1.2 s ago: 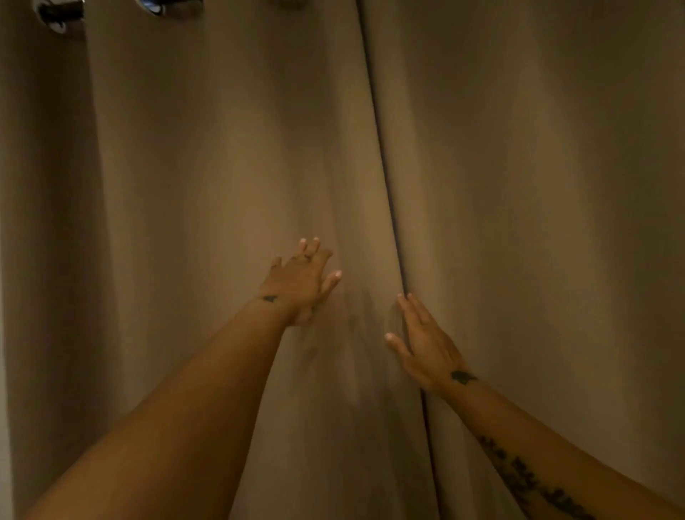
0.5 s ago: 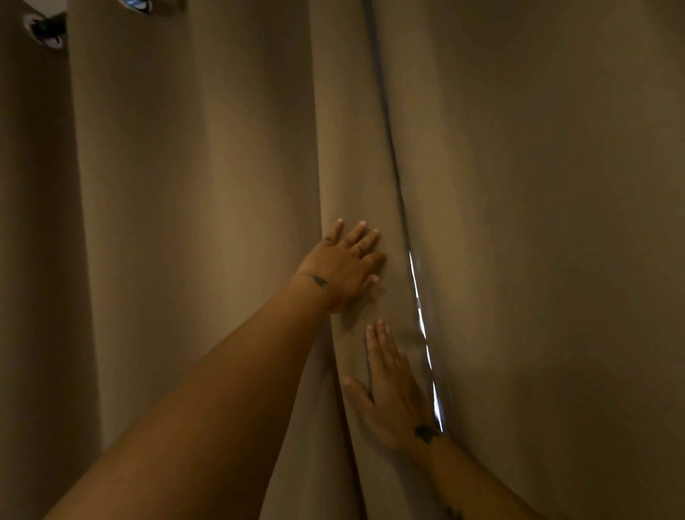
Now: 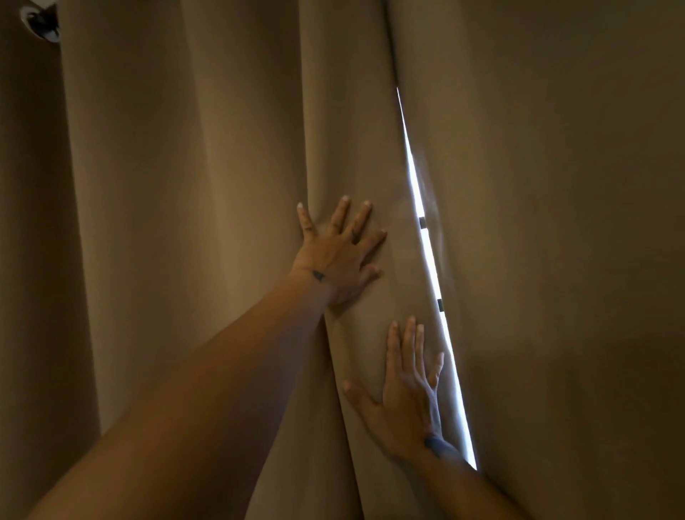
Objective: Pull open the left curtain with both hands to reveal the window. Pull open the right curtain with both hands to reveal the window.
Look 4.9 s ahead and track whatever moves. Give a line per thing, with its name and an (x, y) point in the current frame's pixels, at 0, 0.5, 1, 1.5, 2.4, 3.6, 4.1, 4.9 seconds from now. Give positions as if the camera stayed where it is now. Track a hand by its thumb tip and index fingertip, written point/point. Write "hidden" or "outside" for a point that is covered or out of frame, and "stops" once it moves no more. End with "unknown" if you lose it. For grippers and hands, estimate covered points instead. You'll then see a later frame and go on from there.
taupe curtain panel: (230, 257) (241, 247) (190, 289) (134, 323) (28, 352) (37, 374) (115, 381) hidden
taupe curtain panel: (562, 257) (562, 257) (562, 257) hidden hidden hidden hidden outside
left hand: (384, 261)/(386, 221) (380, 262)/(392, 222) (284, 274)/(289, 243) (162, 293)/(170, 262) (44, 312)/(51, 276) (42, 327)/(47, 290) (139, 345)/(137, 311) (453, 397)/(424, 338)
right hand: (346, 379)/(403, 317) (353, 360)/(383, 324) (265, 364)/(274, 329) (131, 386)/(150, 350) (11, 391)/(28, 366) (21, 411)/(43, 382) (178, 400)/(196, 367) (444, 266)/(451, 217)

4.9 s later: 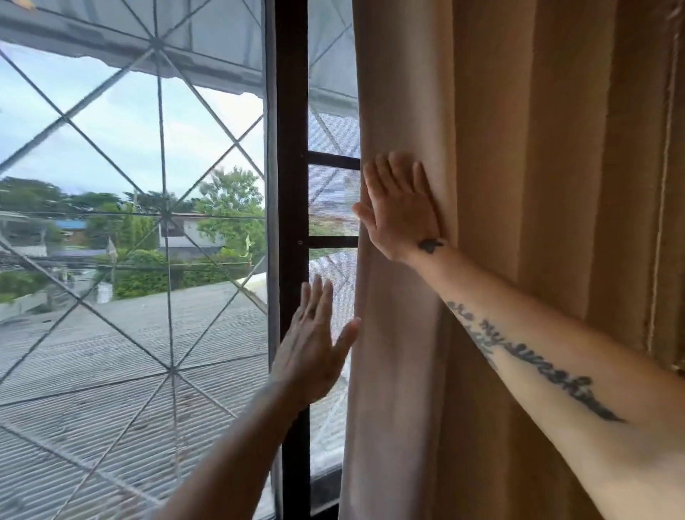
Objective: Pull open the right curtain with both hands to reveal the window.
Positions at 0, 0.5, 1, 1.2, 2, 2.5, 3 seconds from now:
taupe curtain panel: (503, 247) (522, 264) (564, 268) (576, 265) (566, 246) (585, 251) (607, 254)
left hand: (360, 313)/(323, 267) (514, 325)/(442, 285) (545, 326)/(516, 293) (589, 314)/(530, 283) (577, 297)/(556, 272) (596, 308)/(582, 299) (607, 310)/(590, 307)
right hand: (356, 201)/(368, 160) (413, 204)/(423, 167) (487, 218)/(498, 184) (504, 220)/(514, 186) (543, 207)/(556, 177) (564, 214)/(578, 187) (575, 225)/(586, 200)

